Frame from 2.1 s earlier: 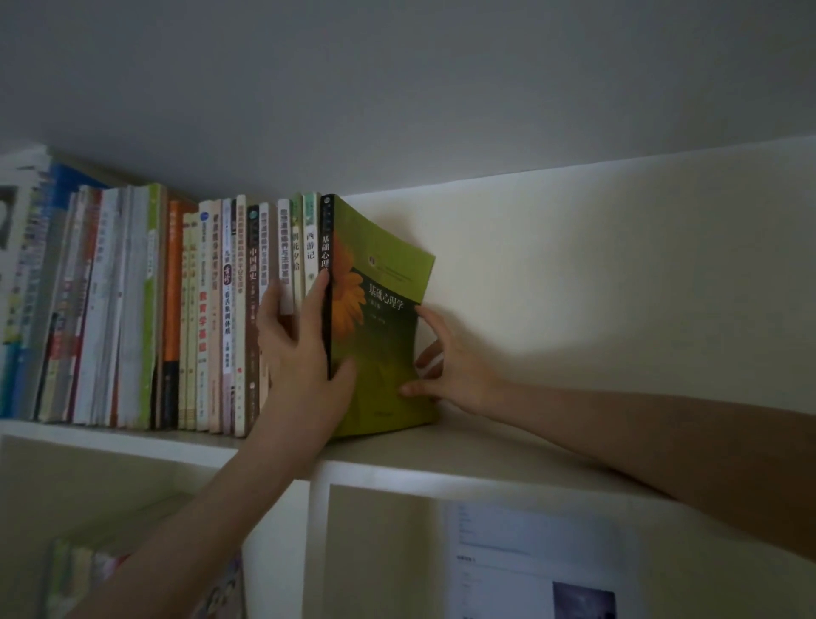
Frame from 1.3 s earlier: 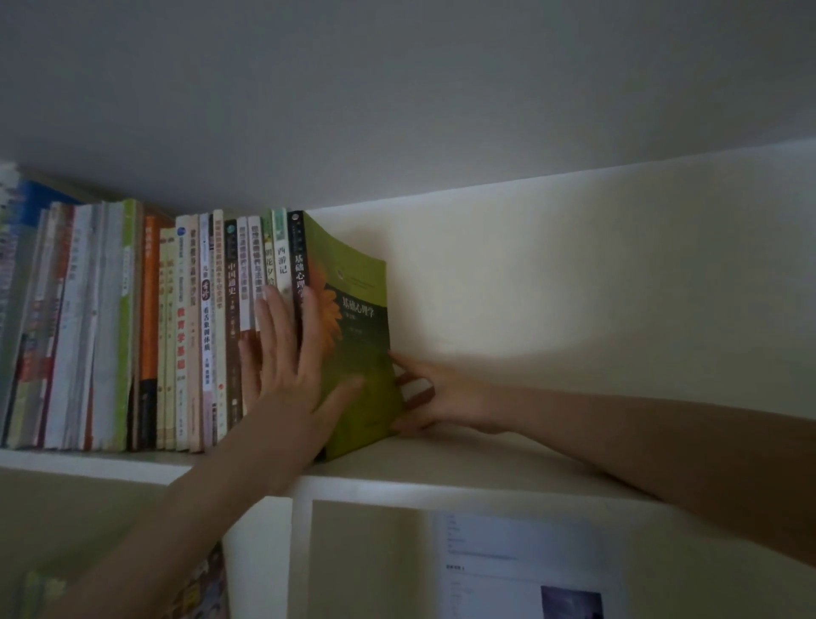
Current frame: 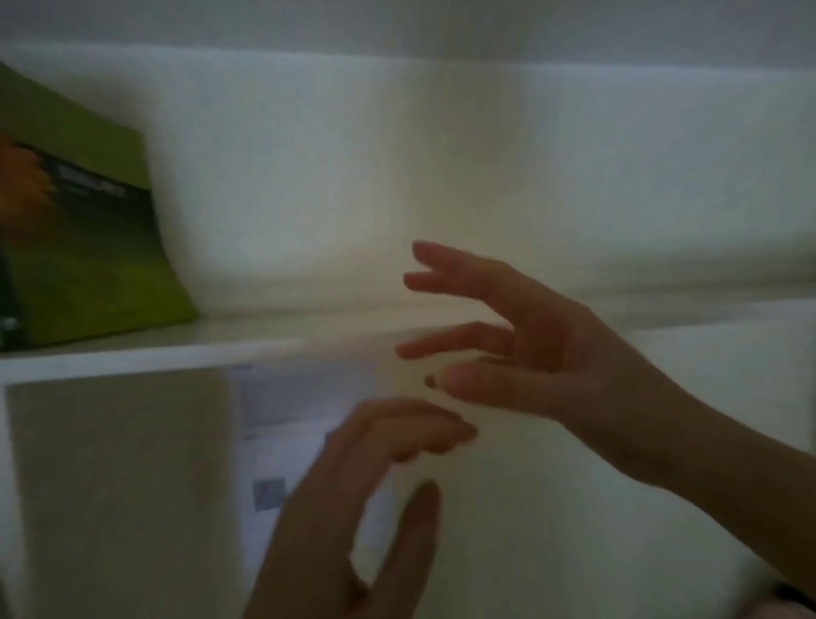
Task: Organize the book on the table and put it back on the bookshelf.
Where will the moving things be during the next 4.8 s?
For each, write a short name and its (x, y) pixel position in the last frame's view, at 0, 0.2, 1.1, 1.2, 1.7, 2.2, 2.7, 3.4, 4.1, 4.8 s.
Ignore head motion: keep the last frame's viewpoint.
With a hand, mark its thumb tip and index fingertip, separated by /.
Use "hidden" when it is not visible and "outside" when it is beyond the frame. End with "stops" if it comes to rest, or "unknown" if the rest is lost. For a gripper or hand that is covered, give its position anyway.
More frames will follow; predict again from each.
stack of books with white cover: hidden hidden outside outside outside outside outside outside (614, 149) (206, 160)
left hand: (442, 490)/(490, 446) outside/(622, 602) outside outside outside outside outside outside/(764, 562) (603, 333)/outside (165, 218)/(116, 61)
right hand: (447, 389)/(416, 253) outside/(629, 493) outside outside outside outside outside outside outside/(815, 4) (277, 208)/(264, 88)

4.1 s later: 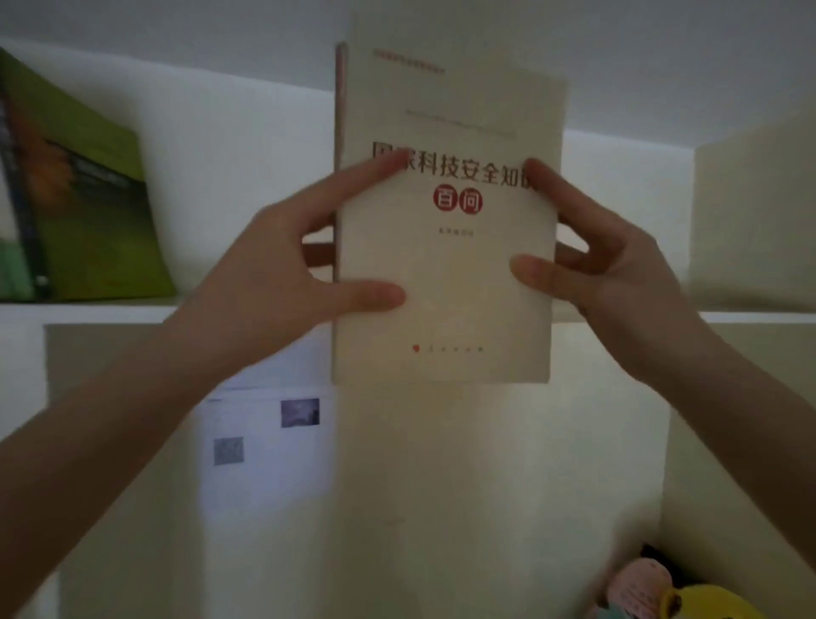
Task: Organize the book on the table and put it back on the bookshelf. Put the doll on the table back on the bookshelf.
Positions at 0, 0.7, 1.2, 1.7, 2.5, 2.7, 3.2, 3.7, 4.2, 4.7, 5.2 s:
stack of books with white cover: (446, 217) (208, 176) (174, 200) (130, 202) (118, 205) (113, 201) (113, 201) (125, 210) stops
left hand: (410, 298)/(409, 141) (187, 221)/(168, 118) (157, 238)/(137, 150) (135, 245)/(108, 156) (172, 253)/(55, 142) (155, 254)/(131, 179) (156, 264)/(125, 188) (163, 247)/(112, 175) (348, 405)/(360, 366) (553, 618)/(549, 560) outside
right hand: (523, 266)/(534, 162) (264, 218)/(262, 132) (210, 283)/(220, 170) (182, 293)/(162, 193) (176, 292)/(168, 211) (177, 288)/(175, 214) (179, 267)/(180, 202) (265, 258)/(276, 212) (399, 381)/(396, 331) (640, 586)/(641, 546) outside

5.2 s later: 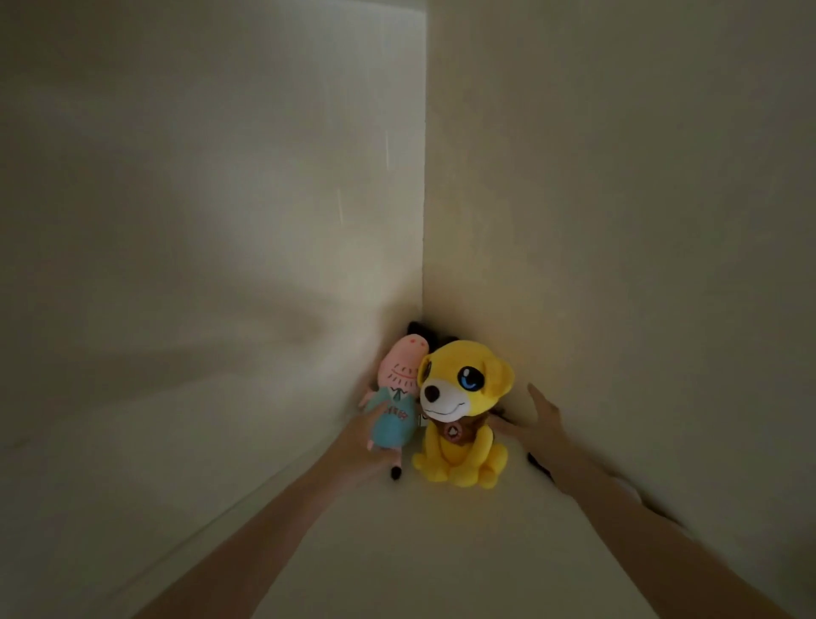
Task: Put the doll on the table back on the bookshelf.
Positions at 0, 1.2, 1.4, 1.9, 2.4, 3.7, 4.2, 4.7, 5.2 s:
yellow plush dog: (462, 415) (455, 432) (448, 418) (410, 363) hidden hidden hidden hidden hidden
left hand: (407, 458)/(399, 405) (430, 464)/(418, 424) (429, 461)/(412, 418) (366, 419)/(343, 356) unknown
right hand: (479, 417)/(507, 386) (468, 482)/(480, 448) (463, 481)/(472, 432) (429, 463)/(450, 360) unknown

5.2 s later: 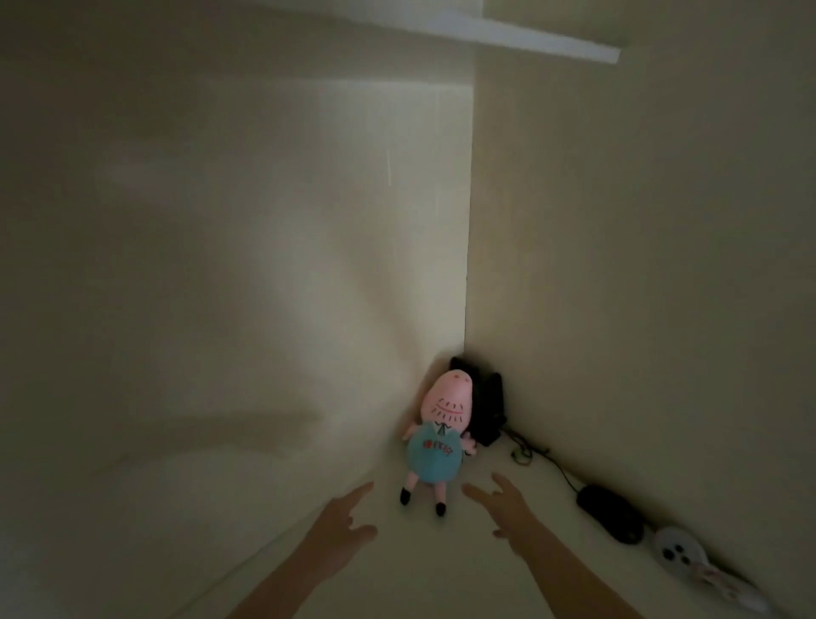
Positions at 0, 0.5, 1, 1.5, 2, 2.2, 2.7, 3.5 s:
pink plush pig in blue shirt: (440, 434) (440, 434) (434, 434) (408, 456) (251, 466) (116, 487) outside hidden
left hand: (377, 530)/(371, 480) (386, 501)/(379, 464) (420, 474)/(396, 452) (408, 477)/(383, 451) (228, 548)/(230, 470) (126, 548)/(97, 485) outside unknown
right hand: (458, 485)/(489, 473) (436, 466)/(450, 457) (419, 461)/(431, 454) (402, 523)/(414, 484) (262, 606)/(291, 485) outside/(192, 497) outside unknown

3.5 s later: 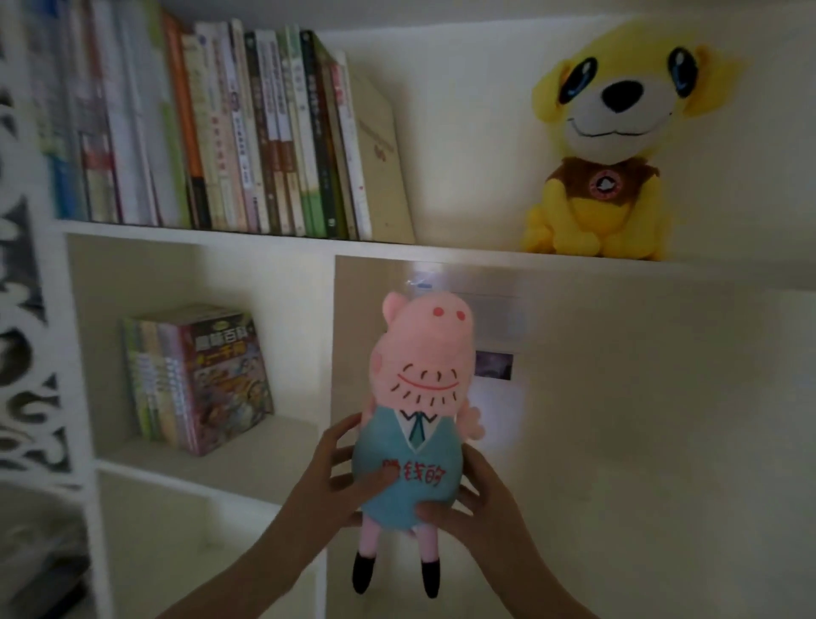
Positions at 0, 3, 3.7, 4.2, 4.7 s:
yellow plush dog: (612, 151) (612, 151) (612, 151) (617, 166) (621, 165)
pink plush pig in blue shirt: (416, 428) (302, 371) stops
left hand: (408, 496)/(378, 416) (281, 410)/(293, 379) (473, 231)/(508, 213) (568, 225)/(561, 197) (446, 181)/(467, 176)
right hand: (415, 521)/(432, 452) (253, 420)/(267, 385) (614, 195)/(614, 172) (619, 229)/(658, 193) (556, 171)/(580, 126)

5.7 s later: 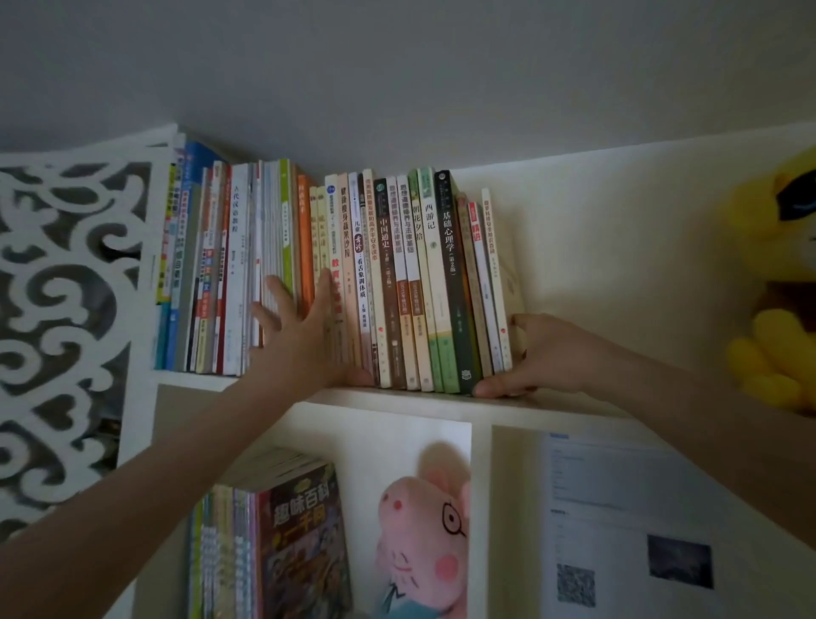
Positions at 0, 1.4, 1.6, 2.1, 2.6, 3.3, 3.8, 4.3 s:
left hand: (374, 375)/(322, 263) (274, 359)/(162, 315) (269, 362)/(161, 316) (195, 347)/(130, 317) (206, 344)/(137, 320) (291, 351)/(282, 289) (300, 351)/(297, 293) (341, 352)/(327, 281)
right hand: (471, 394)/(479, 335) (300, 364)/(268, 293) (264, 380)/(239, 314) (224, 363)/(191, 311) (192, 350)/(172, 311) (328, 346)/(317, 275) (380, 365)/(381, 297) (427, 310)/(497, 232)

